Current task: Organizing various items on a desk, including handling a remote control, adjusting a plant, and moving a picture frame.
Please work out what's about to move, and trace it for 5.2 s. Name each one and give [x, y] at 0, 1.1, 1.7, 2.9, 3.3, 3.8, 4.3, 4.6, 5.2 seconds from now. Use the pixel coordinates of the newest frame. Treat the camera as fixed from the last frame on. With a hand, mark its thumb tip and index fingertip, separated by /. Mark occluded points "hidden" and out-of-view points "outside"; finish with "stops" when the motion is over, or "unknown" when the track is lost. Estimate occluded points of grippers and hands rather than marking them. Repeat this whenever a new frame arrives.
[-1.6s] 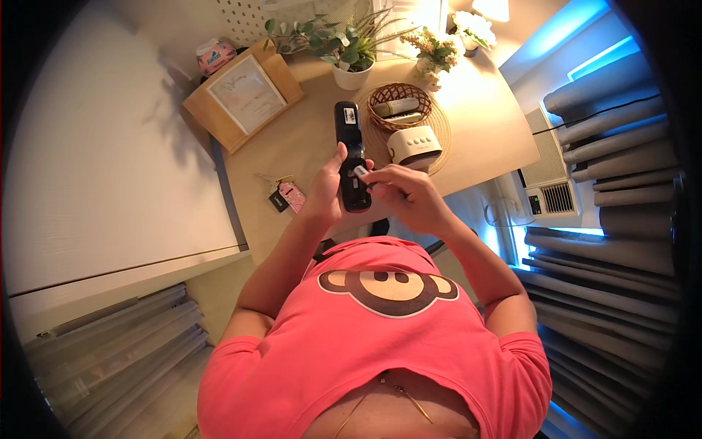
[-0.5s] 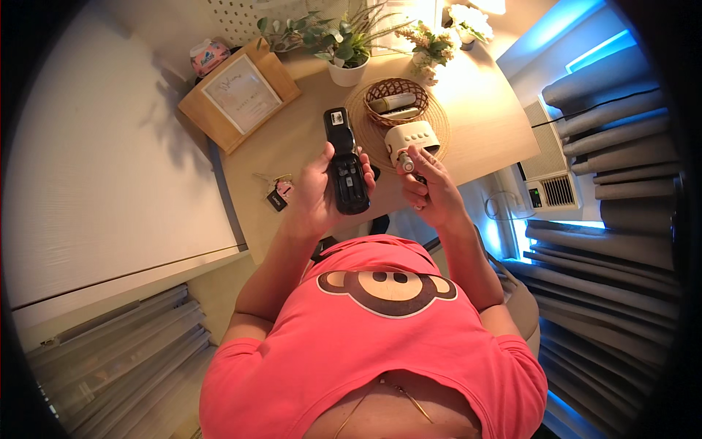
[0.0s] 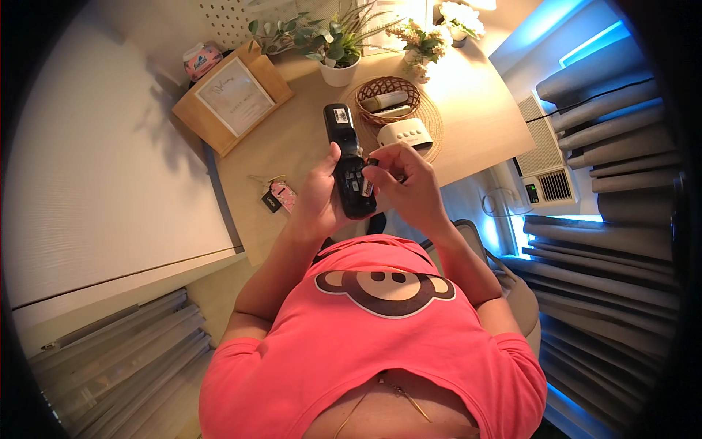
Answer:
black TV remote control: [349, 160] [328, 137] [335, 131] [345, 134] [378, 127] [416, 142] [478, 144] [490, 142] [578, 100]
AA battery: [367, 184] [352, 171] [361, 163] hidden hidden hidden hidden hidden hidden
AA battery: hidden [413, 158] [387, 144] hidden hidden hidden hidden hidden hidden
left hand: [330, 146]/[362, 149] [337, 140]/[343, 131] [314, 129]/[344, 122] [361, 151]/[361, 134] [387, 168]/[369, 123] [410, 202]/[403, 179] [447, 199]/[447, 168] [455, 200]/[458, 166] [356, 162]/[355, 143]
right hand: [368, 172]/[374, 159] [400, 166]/[395, 140] [374, 152]/[387, 142] [366, 178]/[365, 124] [400, 101]/[396, 86] [440, 93]/[426, 90] [516, 96]/[499, 97] [529, 96]/[512, 96] [592, 58]/[583, 62]

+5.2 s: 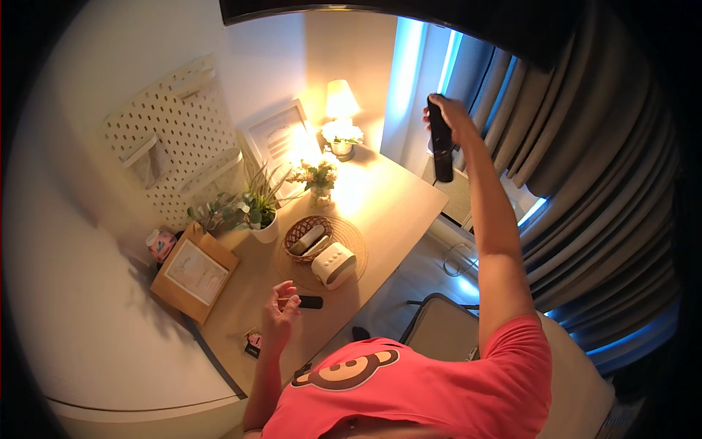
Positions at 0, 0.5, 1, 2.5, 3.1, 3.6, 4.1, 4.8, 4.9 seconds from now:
black TV remote control: [441, 140] [467, 116] [470, 109] [465, 53] [474, 67] [370, 197] [377, 216] stops
left hand: [297, 298]/[292, 284] [302, 305]/[298, 292] [300, 306]/[298, 293] [299, 309]/[298, 298] [299, 309]/[298, 297] [372, 264]/[358, 237] [373, 265]/[365, 242] [374, 265]/[363, 241] [376, 270]/[362, 244]
right hand: [431, 97]/[428, 106] [456, 73]/[455, 85] [454, 67]/[453, 77] [465, 56]/[470, 63] [467, 68]/[471, 81] [374, 144]/[365, 153] [393, 167]/[380, 171] [400, 169]/[387, 172] [406, 169]/[393, 168]

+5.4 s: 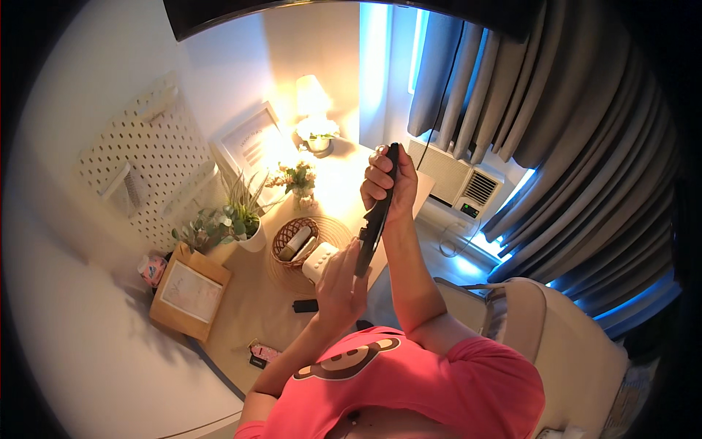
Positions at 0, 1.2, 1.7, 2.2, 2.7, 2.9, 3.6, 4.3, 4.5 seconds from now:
black TV remote control: [377, 212] [409, 109] [369, 160] [353, 187] [362, 179] [370, 188] [271, 299] [253, 312] [256, 304]
black battery cover: [305, 306] [305, 306] [305, 306] [305, 306] [305, 306] [305, 306] [305, 306] [299, 301] [281, 309]
left hand: [365, 269]/[353, 242] [333, 279]/[327, 260] [339, 226]/[337, 211] [344, 172]/[348, 184] [355, 155]/[370, 166] [367, 168]/[365, 165] [278, 293]/[278, 285] [237, 313]/[247, 297] [242, 304]/[252, 288]
right hand: [400, 148]/[390, 151] [407, 65]/[403, 72] [366, 103]/[354, 113] [357, 140]/[350, 137] [369, 146]/[366, 136] [378, 137]/[365, 134] [317, 268]/[314, 263] [309, 307]/[303, 290] [292, 314]/[286, 296]

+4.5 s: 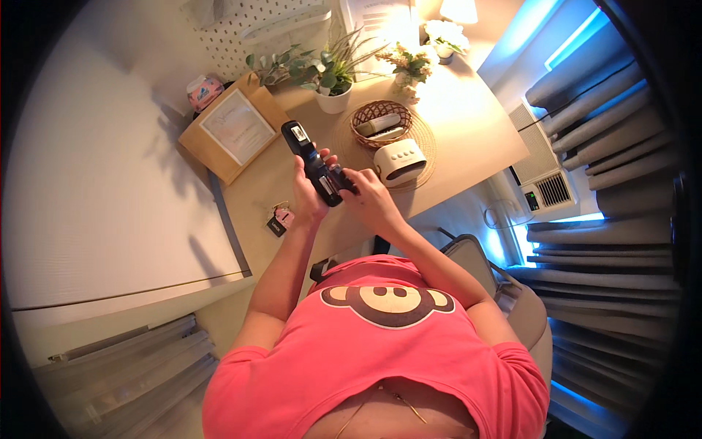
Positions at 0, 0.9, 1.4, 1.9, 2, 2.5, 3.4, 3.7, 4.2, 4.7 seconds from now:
black TV remote control: [311, 164] [327, 154] [442, 156] [485, 130] [506, 116] [557, 96] [591, 56] [591, 61] [583, 46] [589, 60]
left hand: [296, 158]/[315, 145] [314, 152]/[338, 140] [442, 179]/[447, 144] [485, 176]/[477, 158] [506, 151]/[496, 142] [531, 99]/[549, 116] [586, 86]/[593, 56] [591, 91]/[592, 60] [587, 86]/[580, 56] [586, 96]/[577, 59]
right hand: [347, 192]/[350, 170] [349, 187]/[352, 165] [486, 119]/[468, 102] [508, 103]/[506, 89] [523, 93]/[522, 80] [579, 73]/[572, 60] [604, 30]/[598, 22] [601, 32]/[598, 27] [591, 21]/[586, 11] [602, 31]/[596, 26]

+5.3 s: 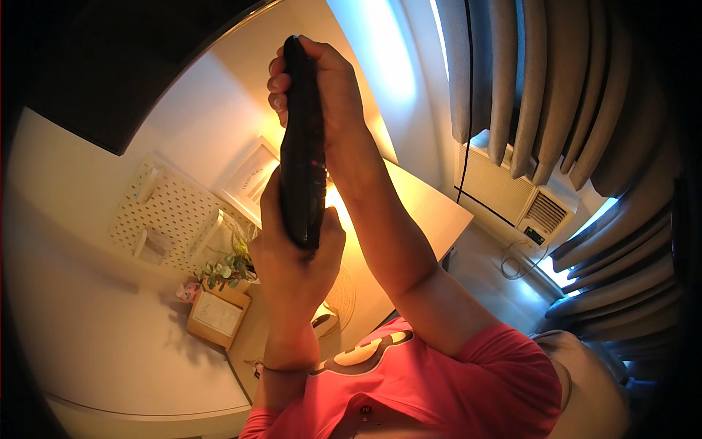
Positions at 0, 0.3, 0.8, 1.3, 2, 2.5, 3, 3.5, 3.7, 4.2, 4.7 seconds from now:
black TV remote control: [303, 145] [337, 176] [341, 196] [310, 182] [295, 276] [302, 283] [322, 253] [345, 277] [345, 279] [339, 282] [339, 282]
keys with pink and black tags: [258, 370] [258, 370] [258, 370] [258, 370] [258, 370] [258, 370] [258, 370] [255, 361] [253, 363] [263, 336] [285, 322]
left hand: [326, 213]/[284, 171] [355, 242]/[320, 198] [375, 263]/[338, 220] [339, 219]/[332, 194] [287, 294]/[276, 285] [295, 308]/[281, 295] [288, 327]/[284, 326] [272, 362]/[259, 361] [272, 365]/[261, 362] [267, 326]/[270, 323] [290, 320]/[286, 320]
right hand: [304, 40]/[283, 60] [344, 80]/[325, 93] [316, 99]/[303, 121] [307, 88]/[299, 106] [305, 260]/[312, 250] [310, 268]/[315, 255] [330, 219]/[330, 218] [325, 253]/[326, 249] [330, 258]/[333, 251] [367, 259]/[369, 258] [331, 272]/[329, 272]

